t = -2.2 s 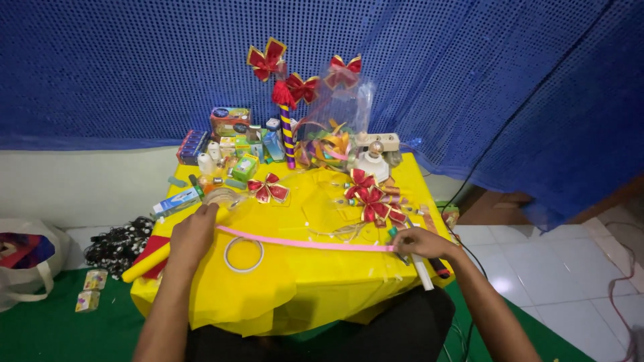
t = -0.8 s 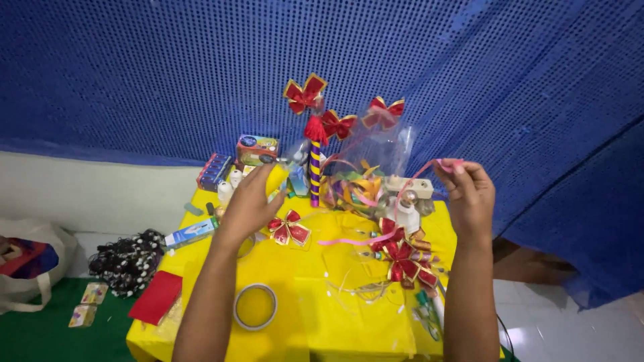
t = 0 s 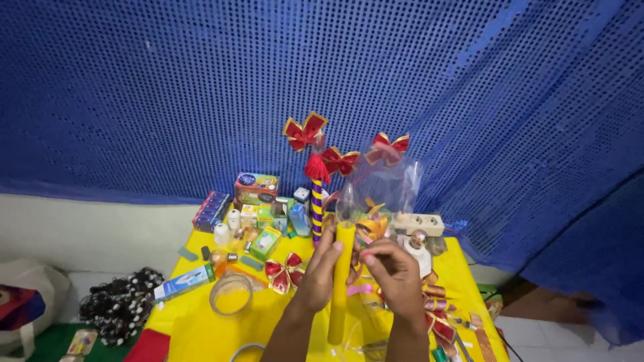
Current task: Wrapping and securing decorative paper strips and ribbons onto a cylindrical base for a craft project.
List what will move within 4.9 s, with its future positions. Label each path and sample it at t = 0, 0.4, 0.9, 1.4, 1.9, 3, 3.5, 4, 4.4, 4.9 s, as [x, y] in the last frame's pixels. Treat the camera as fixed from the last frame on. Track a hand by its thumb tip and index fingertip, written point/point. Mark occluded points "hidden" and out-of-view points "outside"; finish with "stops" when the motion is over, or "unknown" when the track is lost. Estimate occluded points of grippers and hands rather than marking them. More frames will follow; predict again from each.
left hand: [339, 247]/[351, 227] [352, 251]/[357, 233] [358, 259]/[354, 235] [353, 263]/[357, 234] [360, 258]/[354, 237] [359, 255]/[355, 238] [344, 247]/[354, 236] [337, 246]/[350, 244] [334, 245]/[345, 231] [334, 245]/[344, 234]

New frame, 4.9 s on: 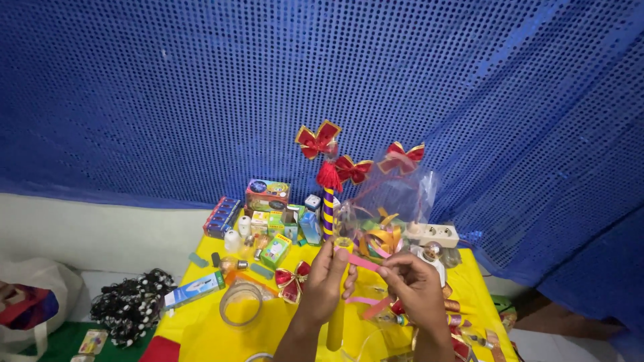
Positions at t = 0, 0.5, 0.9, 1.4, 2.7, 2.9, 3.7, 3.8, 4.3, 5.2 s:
yellow paper-covered tube with bulb tip: [338, 288] [338, 287] [337, 286] [341, 289] [346, 273] [344, 275] [346, 274] [346, 274] [343, 267] [350, 276]
pink ribbon strip: [379, 306] [383, 301] [384, 300] [386, 299] [390, 303] [389, 304] [386, 295] [386, 295] [372, 264] [373, 287]
left hand: [344, 253]/[354, 242] [327, 247]/[341, 236] [333, 249]/[343, 236] [358, 271]/[358, 233] [357, 256]/[357, 235] [354, 255]/[357, 236] [356, 261]/[358, 237] [359, 263]/[357, 235] [361, 262]/[359, 236] [373, 278]/[373, 252]
right hand: [382, 273]/[384, 267] [385, 269]/[387, 264] [387, 269]/[389, 263] [390, 267]/[391, 259] [386, 265]/[390, 254] [385, 267]/[388, 254] [384, 269]/[395, 250] [384, 268]/[394, 250] [378, 271]/[380, 251] [391, 263]/[398, 251]

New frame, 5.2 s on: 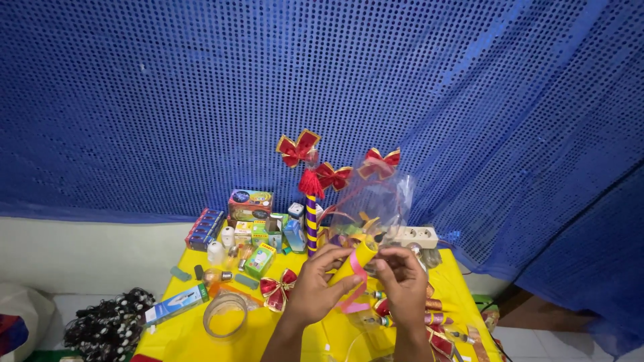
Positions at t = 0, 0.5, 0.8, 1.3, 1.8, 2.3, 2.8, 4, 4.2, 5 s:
yellow paper-covered tube with bulb tip: [337, 280] [337, 281] [338, 280] [338, 276] [353, 293] [351, 309] [340, 280] [329, 276] [329, 277] [338, 279]
pink ribbon strip: [359, 289] [364, 291] [363, 290] [368, 262] [380, 270] [378, 285] [365, 304] [367, 311] [366, 311] [370, 304]
left hand: [359, 280]/[358, 254] [359, 284]/[361, 258] [360, 283]/[361, 257] [362, 274]/[363, 250] [379, 289]/[365, 254] [365, 286]/[371, 266] [361, 271]/[356, 248] [355, 265]/[352, 245] [355, 265]/[352, 244] [361, 270]/[354, 248]
right hand: [376, 265]/[382, 253] [382, 262]/[382, 254] [383, 262]/[381, 255] [381, 262]/[390, 250] [390, 268]/[405, 238] [387, 279]/[388, 240] [376, 266]/[378, 258] [375, 260]/[372, 259] [377, 260]/[374, 260] [384, 258]/[383, 258]

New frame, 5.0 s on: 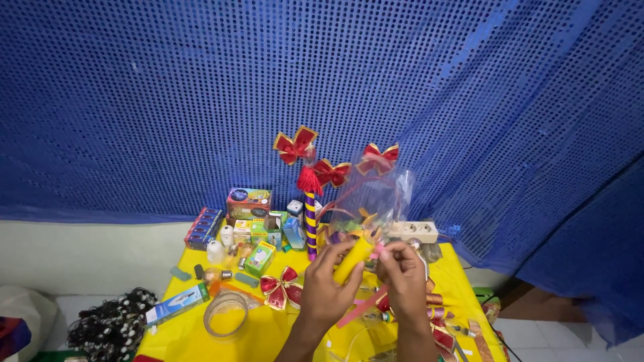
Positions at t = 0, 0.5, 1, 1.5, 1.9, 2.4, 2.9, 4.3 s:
pink ribbon strip: [370, 301] [366, 302] [365, 302] [366, 302] [364, 301] [364, 287] [372, 292] [367, 296]
right hand: [384, 255]/[383, 255] [374, 256]/[373, 256] [373, 256]/[373, 257] [372, 255]/[372, 257] [372, 254]/[373, 257] [374, 259]/[381, 241] [375, 258]/[382, 229] [367, 266]/[368, 265]

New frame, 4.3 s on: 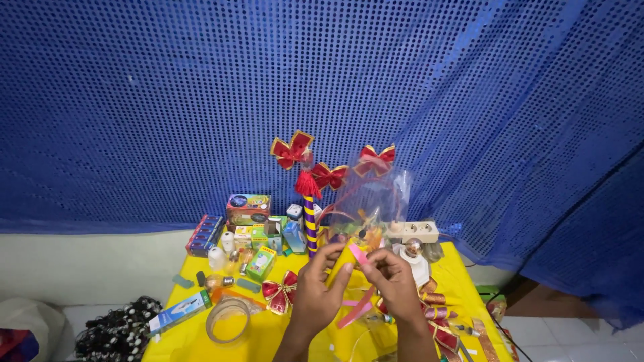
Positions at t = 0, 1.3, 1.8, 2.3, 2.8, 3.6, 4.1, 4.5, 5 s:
yellow paper-covered tube with bulb tip: [330, 289] [336, 298] [338, 291] [340, 287] [339, 286] [345, 289] [343, 288] stops
pink ribbon strip: [365, 300] [364, 290] [367, 290] [368, 290] [360, 261] [355, 262] [353, 258] stops

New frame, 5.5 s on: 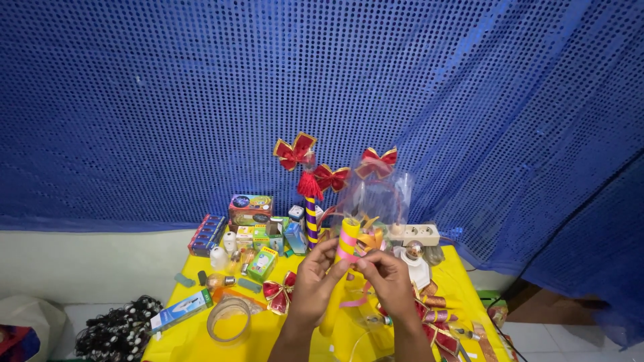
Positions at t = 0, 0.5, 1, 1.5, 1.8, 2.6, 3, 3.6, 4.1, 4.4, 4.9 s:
yellow paper-covered tube with bulb tip: [340, 274] [338, 274] [310, 274] [305, 254] [322, 255] [326, 255] [327, 255] [328, 255] [349, 275] [353, 279] [355, 279]
pink ribbon strip: [348, 256] [343, 256] [313, 245] [299, 240] [316, 243] [317, 246] [319, 246] [321, 248] [339, 266] [342, 270] [346, 268]
left hand: [346, 265]/[344, 242] [348, 267]/[344, 247] [298, 246]/[300, 237] [290, 246]/[293, 229] [309, 252]/[304, 231] [315, 255]/[304, 229] [317, 258]/[304, 229] [322, 257]/[309, 229] [335, 275]/[331, 255] [337, 279]/[333, 260] [341, 278]/[337, 260]
right hand: [360, 264]/[358, 269] [357, 266]/[355, 271] [332, 280]/[337, 265] [331, 282]/[323, 273] [352, 282]/[349, 264] [362, 275]/[358, 258] [373, 276]/[366, 253] [369, 271]/[363, 257] [351, 276]/[351, 250] [349, 283]/[348, 266] [354, 269]/[356, 260]

